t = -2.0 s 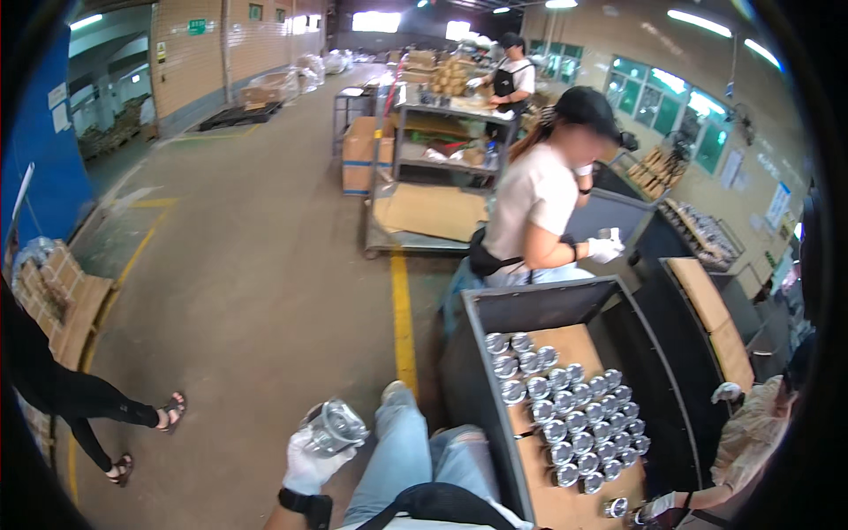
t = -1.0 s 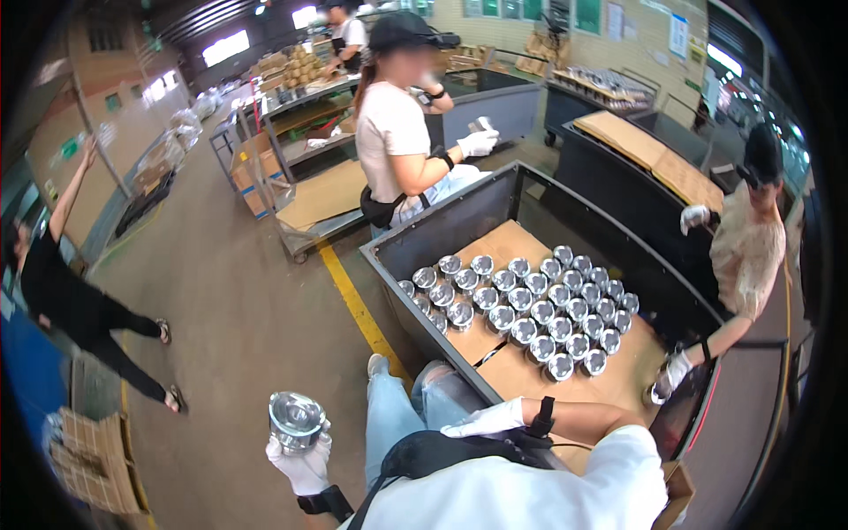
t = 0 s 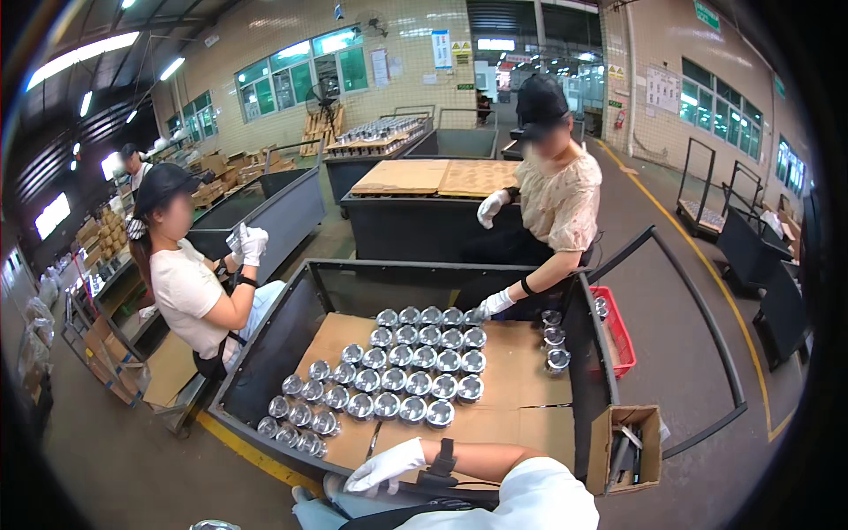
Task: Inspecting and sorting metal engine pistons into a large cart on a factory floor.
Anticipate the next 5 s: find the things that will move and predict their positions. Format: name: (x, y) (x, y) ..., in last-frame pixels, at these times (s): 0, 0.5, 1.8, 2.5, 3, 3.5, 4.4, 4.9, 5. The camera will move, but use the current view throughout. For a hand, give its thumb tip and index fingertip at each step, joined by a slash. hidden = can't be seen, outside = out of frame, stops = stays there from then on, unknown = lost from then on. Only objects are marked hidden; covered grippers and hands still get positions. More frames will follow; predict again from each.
silver metal engine piston: (212, 526) (237, 500) (231, 527) (249, 503) (242, 483) (244, 501) stops
left hand: outside/(204, 529) outside/(217, 492) outside/(185, 516) (203, 521)/(195, 505) outside (213, 492)/(229, 475) (206, 503)/(225, 478) (209, 510)/(211, 489) (213, 508)/(211, 487)
right hand: (353, 486)/(348, 489) (292, 473)/(277, 459) (225, 493)/(222, 504) (233, 479)/(224, 493) (229, 453)/(218, 469) (227, 471)/(220, 472) (284, 529)/(234, 461) (268, 522)/(219, 473) (266, 517)/(227, 482)

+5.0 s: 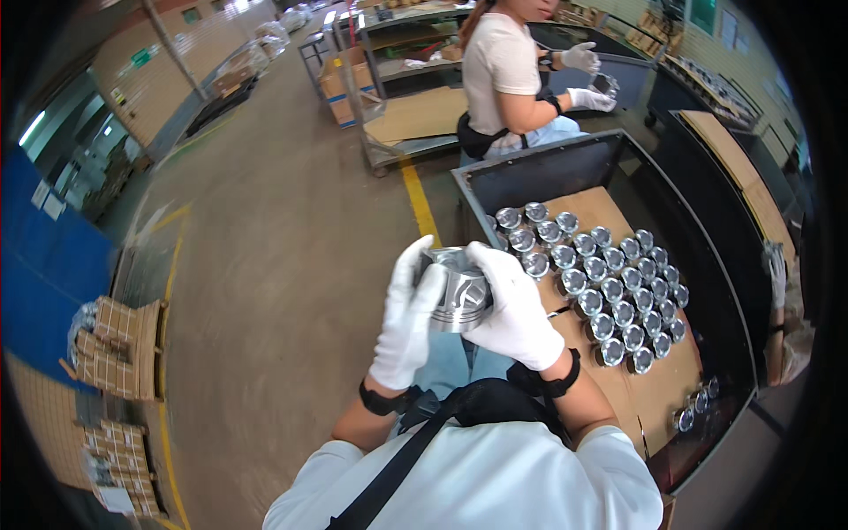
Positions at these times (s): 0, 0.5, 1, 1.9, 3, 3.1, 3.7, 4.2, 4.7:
silver metal engine piston: (456, 289) (440, 296) (436, 293) (446, 294) (456, 300) (467, 297) (446, 283) (419, 288) (459, 292)
left hand: (425, 265)/(434, 242) (409, 259)/(450, 246) (394, 263)/(431, 244) (414, 259)/(457, 255) (418, 266)/(442, 242) (433, 280)/(432, 241) (427, 315)/(458, 261) (387, 296)/(392, 238) (470, 337)/(429, 235)
right hand: (460, 311)/(472, 254) (453, 322)/(462, 259) (451, 338)/(464, 240) (468, 355)/(494, 234) (474, 332)/(474, 260) (471, 333)/(481, 267) (475, 334)/(481, 313) (495, 342)/(511, 250) (512, 344)/(513, 295)

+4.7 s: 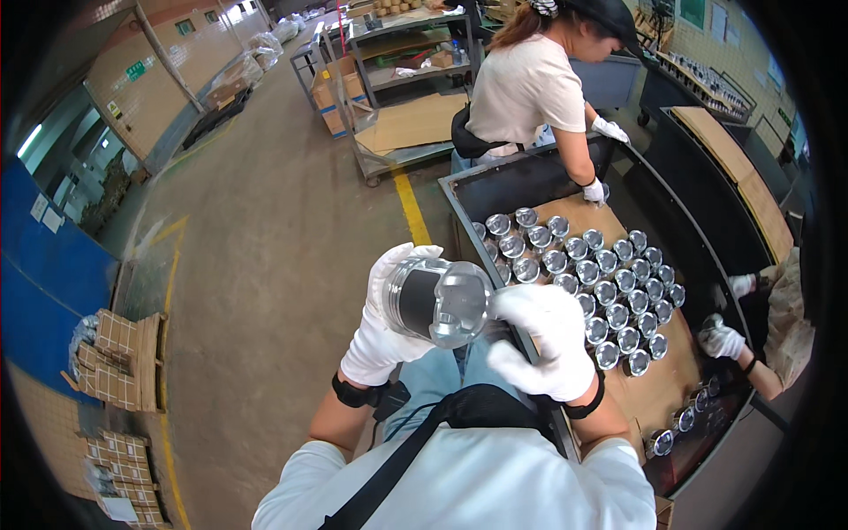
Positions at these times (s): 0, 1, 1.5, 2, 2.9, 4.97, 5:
silver metal engine piston: (439, 302) (293, 286) (405, 260) (554, 286) (628, 460) (639, 449) (639, 449)
silver metal engine piston: (607, 355) (607, 355) (607, 355) (607, 355) (607, 355) (484, 305) (487, 306)
left hand: (451, 346)/(408, 246) (319, 302)/(282, 268) (402, 294)/(374, 235) (517, 317)/(501, 238) (425, 343)/(426, 324) (452, 360)/(447, 289) (454, 362)/(449, 289)
right hand: (491, 354)/(490, 305) (465, 311)/(463, 290) (480, 319)/(490, 276) (505, 310)/(504, 292) (612, 454)/(620, 455) (501, 243)/(469, 270) (503, 244)/(471, 272)

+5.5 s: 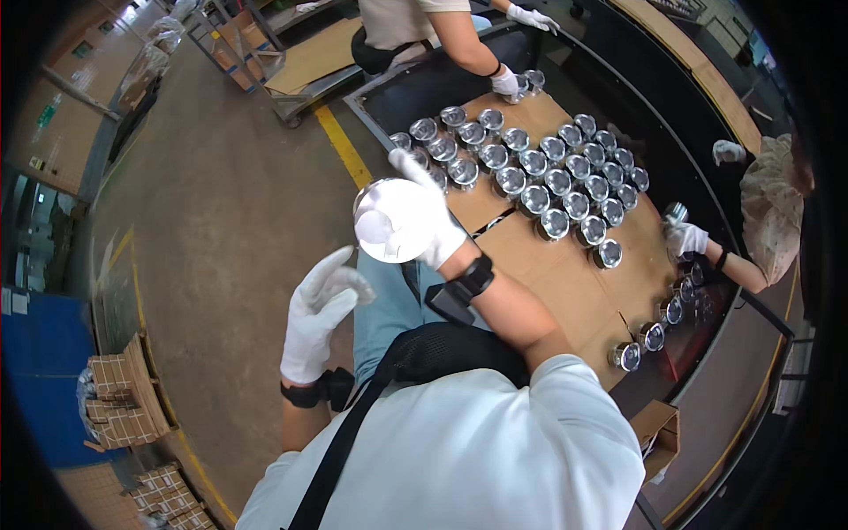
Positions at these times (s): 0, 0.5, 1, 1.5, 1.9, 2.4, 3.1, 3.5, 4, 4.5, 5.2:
silver metal engine piston: (392, 220) (371, 223) (342, 268) (355, 258) (363, 266) (365, 235) (311, 241) (312, 240) (340, 235) (324, 227) (328, 241)
left hand: (355, 298)/(350, 250) (362, 321)/(368, 297) (422, 358)/(437, 346) (399, 349)/(407, 330) (403, 351)/(412, 331) (356, 297)/(378, 297) (241, 294)/(316, 222) (288, 296)/(302, 215) (259, 264)/(305, 207) (286, 265)/(330, 205) (337, 310)/(279, 218)
right hand: (401, 155)/(373, 186) (390, 165)/(361, 178) (352, 217)/(334, 229) (362, 220)/(351, 237) (361, 227)/(351, 228) (369, 176)/(342, 204) (342, 306)/(320, 202) (343, 293)/(347, 179) (343, 270)/(347, 197) (353, 282)/(357, 163) (345, 311)/(312, 218)

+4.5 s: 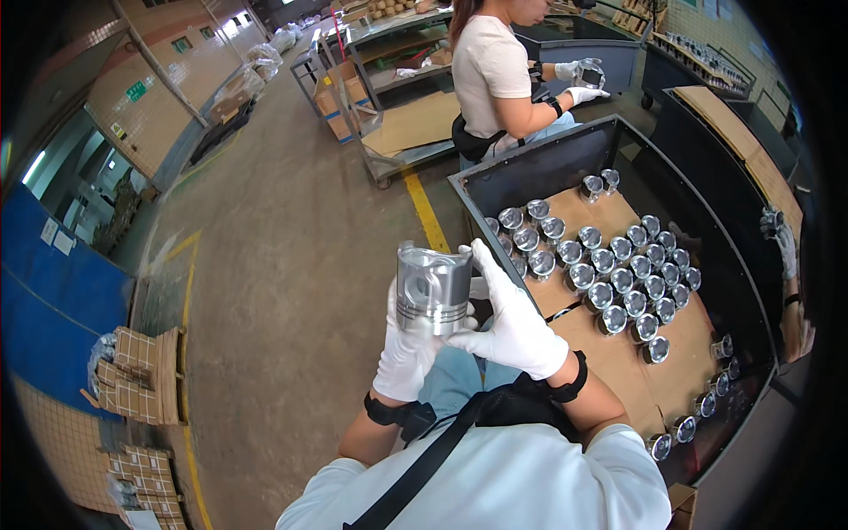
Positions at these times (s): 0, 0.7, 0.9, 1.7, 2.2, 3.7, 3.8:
silver metal engine piston: (433, 288) (430, 301) (432, 286) (436, 294) (436, 274) (358, 337) (355, 339)
left hand: (411, 313)/(445, 271) (442, 359)/(395, 271) (444, 344)/(395, 261) (448, 352)/(391, 265) (454, 324)/(399, 252) (317, 334)/(339, 293) (315, 340)/(337, 294)
right hand: (454, 339)/(479, 240) (448, 361)/(451, 279) (462, 348)/(484, 270) (548, 398)/(540, 401) (540, 386)/(536, 375) (434, 398)/(429, 398) (435, 397)/(431, 396)

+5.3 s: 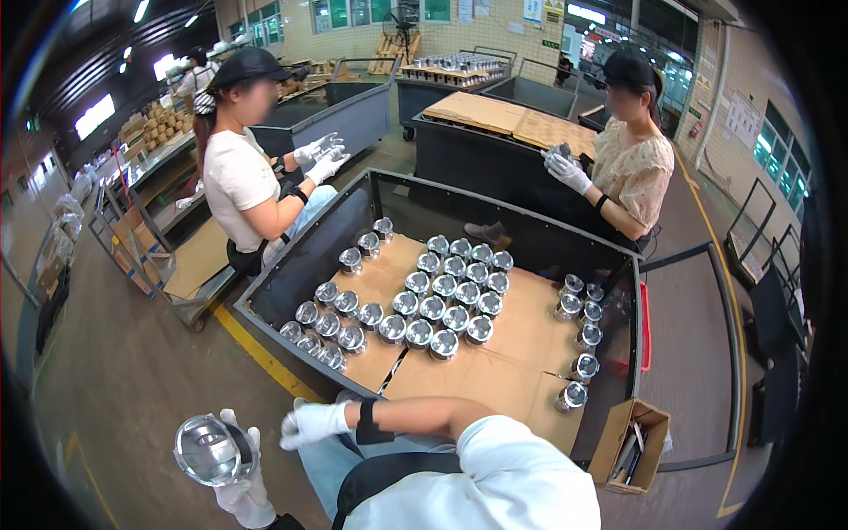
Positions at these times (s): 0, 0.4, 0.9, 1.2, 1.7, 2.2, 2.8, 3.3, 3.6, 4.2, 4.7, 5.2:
silver metal engine piston: (215, 450) (129, 411) (165, 402) (188, 388) (309, 363) (479, 324) (542, 362) (562, 328) (560, 322) (562, 328) (562, 328) hidden
silver metal engine piston: (480, 329) (480, 329) (480, 329) (480, 329) (480, 329) (480, 329) (480, 329) (480, 329) (480, 329) (489, 336) (317, 373) (186, 508)
left hand: (250, 483)/(196, 422) (235, 431)/(234, 366) (294, 416)/(211, 375) (295, 426)/(232, 358) (344, 427)/(272, 357) (329, 410)/(321, 374) (325, 511)/(338, 497) outside/(323, 524) outside/(348, 520) outside/(348, 521) (328, 447)/(260, 396) (212, 499)/(166, 500)
right hand: (286, 446)/(296, 440) (351, 379)/(341, 355) (337, 413)/(326, 377) (341, 412)/(320, 382) (342, 392)/(326, 375) (449, 345)/(438, 337) (523, 367)/(530, 366) (545, 338)/(556, 337) (546, 343)/(554, 332) (483, 345)/(481, 342) (345, 367)/(334, 357) (252, 468)/(250, 448)

